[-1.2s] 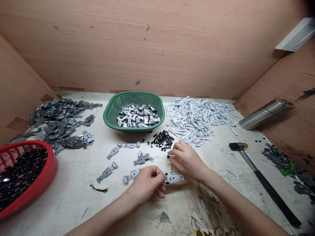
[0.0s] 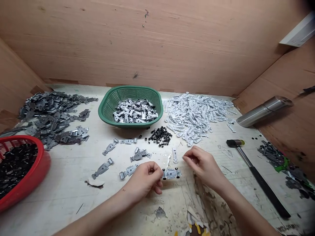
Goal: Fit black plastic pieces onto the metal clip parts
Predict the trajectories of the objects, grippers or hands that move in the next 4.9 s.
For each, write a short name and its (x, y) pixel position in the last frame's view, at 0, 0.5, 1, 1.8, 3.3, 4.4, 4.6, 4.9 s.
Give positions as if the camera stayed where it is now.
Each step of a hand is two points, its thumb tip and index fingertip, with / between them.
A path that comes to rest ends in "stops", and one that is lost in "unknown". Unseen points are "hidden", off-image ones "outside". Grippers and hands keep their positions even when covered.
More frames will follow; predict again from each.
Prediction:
white clip cover: (175, 155) (184, 154) (173, 171) stops
right hand: (184, 160)/(185, 164) (191, 154)/(189, 153) (180, 168)/(181, 165) (180, 169)/(183, 168) (178, 168)/(182, 173) (174, 179)/(172, 168) (178, 177)/(177, 163) (181, 169)/(184, 174)

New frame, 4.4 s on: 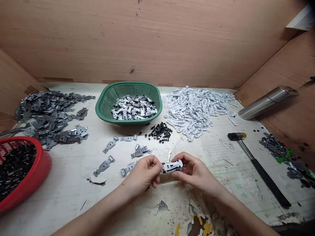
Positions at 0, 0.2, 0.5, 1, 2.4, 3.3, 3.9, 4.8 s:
gray metal clip base: (170, 168) (170, 168) (170, 168) (169, 168) (162, 171) hidden hidden hidden
gray metal clip base: (139, 152) (139, 152) (139, 152) (139, 152) (139, 152) (155, 162) (165, 169) (163, 162)
white clip cover: (173, 166) (173, 166) (172, 167) (171, 167) (163, 169) hidden hidden hidden
black plastic wheel piece: (178, 167) (177, 167) (177, 167) (176, 167) (171, 171) hidden hidden hidden
black plastic wheel piece: hidden hidden hidden hidden hidden hidden (174, 146) (162, 161)
left hand: (165, 164)/(160, 171) (164, 164)/(160, 171) (165, 164)/(160, 171) (165, 163)/(160, 170) (171, 167)/(166, 175) (164, 179)/(161, 164) (161, 175)/(163, 168) (163, 160)/(159, 167)
right hand: (175, 173)/(172, 163) (178, 171)/(178, 158) (182, 164)/(185, 168) (181, 164)/(184, 170) (176, 168)/(175, 173) (155, 142)/(154, 145) (178, 149)/(174, 150) (170, 165)/(165, 167)

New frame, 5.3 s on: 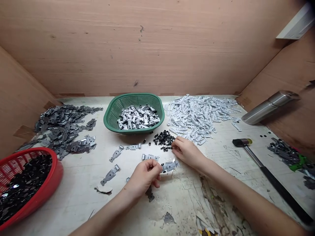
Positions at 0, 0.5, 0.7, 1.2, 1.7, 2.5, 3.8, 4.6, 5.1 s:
gray metal clip base: (168, 167) (172, 171) (172, 171) (175, 174) (172, 173) stops
white clip cover: hidden hidden hidden hidden hidden (189, 143) (178, 169) (175, 172) (174, 171)
black plastic wheel piece: (163, 168) (167, 172) (167, 172) (168, 176) (167, 174) (166, 171) (167, 174) stops
black plastic wheel piece: (171, 147) (181, 157) (183, 162) (181, 163) (180, 170) stops
left hand: (163, 166)/(160, 173) (166, 170)/(163, 177) (167, 169)/(163, 177) (169, 173)/(165, 180) (167, 171)/(162, 179) (166, 168)/(161, 176) (168, 170)/(162, 177) stops
right hand: (176, 148)/(174, 150) (182, 156)/(183, 159) (185, 162)/(186, 162) (186, 165)/(186, 168) (186, 175)/(184, 176) (196, 145)/(193, 148) (188, 168)/(183, 166) (181, 171)/(185, 168) (181, 168)/(185, 168)

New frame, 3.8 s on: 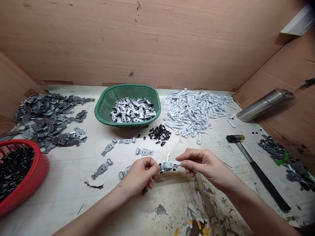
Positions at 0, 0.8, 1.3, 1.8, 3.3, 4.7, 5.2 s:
gray metal clip base: (145, 152) (145, 152) (145, 152) (145, 152) (161, 172) (165, 168) (165, 165)
black plastic wheel piece: hidden hidden hidden hidden (161, 145) (159, 168) (159, 167)
right hand: (182, 164)/(177, 161) (175, 166)/(179, 163) (175, 163)/(179, 163) (176, 164)/(178, 170) (163, 143)/(161, 144) (172, 146)/(168, 147) (172, 143)/(169, 145)

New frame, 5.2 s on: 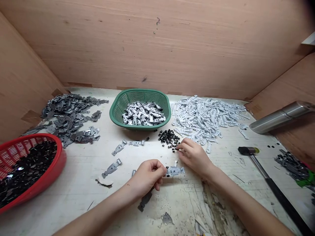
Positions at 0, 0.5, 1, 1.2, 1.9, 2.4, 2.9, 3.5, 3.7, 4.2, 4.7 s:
white clip cover: (209, 148) (209, 148) (209, 148) (209, 148) (209, 148) (210, 148) (199, 160) (178, 171) stops
black plastic wheel piece: (175, 151) (186, 163) (182, 172) stops
right hand: (182, 149)/(178, 150) (191, 166)/(187, 165) (188, 176)/(183, 179) (189, 177)/(183, 179) (188, 170)/(186, 171) (218, 148)/(210, 147) (206, 164)/(200, 160) (186, 169)/(187, 169) (185, 170)/(186, 170) (189, 172)/(193, 175) (186, 173)/(184, 176)

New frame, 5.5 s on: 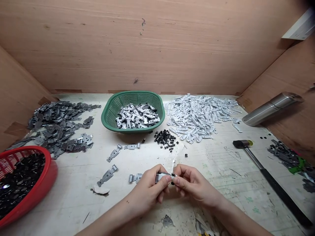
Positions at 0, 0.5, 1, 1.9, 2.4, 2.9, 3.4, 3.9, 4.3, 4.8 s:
gray metal clip base: (165, 178) (152, 119) hidden hidden hidden hidden hidden hidden hidden hidden
gray metal clip base: (138, 178) (147, 179) (167, 171) (173, 178) (174, 177) (171, 175) (171, 173) (171, 174) (172, 175) (173, 177)
white clip cover: (166, 177) (153, 118) hidden hidden hidden hidden hidden hidden hidden hidden
black plastic wheel piece: hidden hidden hidden (181, 160) (177, 162) (166, 176) (166, 174) (166, 175) (167, 175) (168, 177)
black plastic wheel piece: hidden hidden hidden hidden hidden hidden (178, 142) (178, 149) (185, 152) (185, 154)
left hand: (172, 175)/(166, 182) (151, 189)/(147, 178) (161, 169)/(161, 164) (169, 177)/(168, 176) (169, 175)/(165, 171) (167, 173)/(163, 169) (167, 169)/(163, 177) (168, 171)/(163, 179) stops
right hand: (174, 179)/(177, 181) (159, 116)/(166, 122) (189, 156)/(187, 159) (182, 163)/(183, 162) (181, 168)/(181, 167) (178, 170)/(179, 168) (181, 145)/(179, 144) (182, 147)/(180, 147) (188, 154)/(184, 156) (191, 160)/(183, 155)

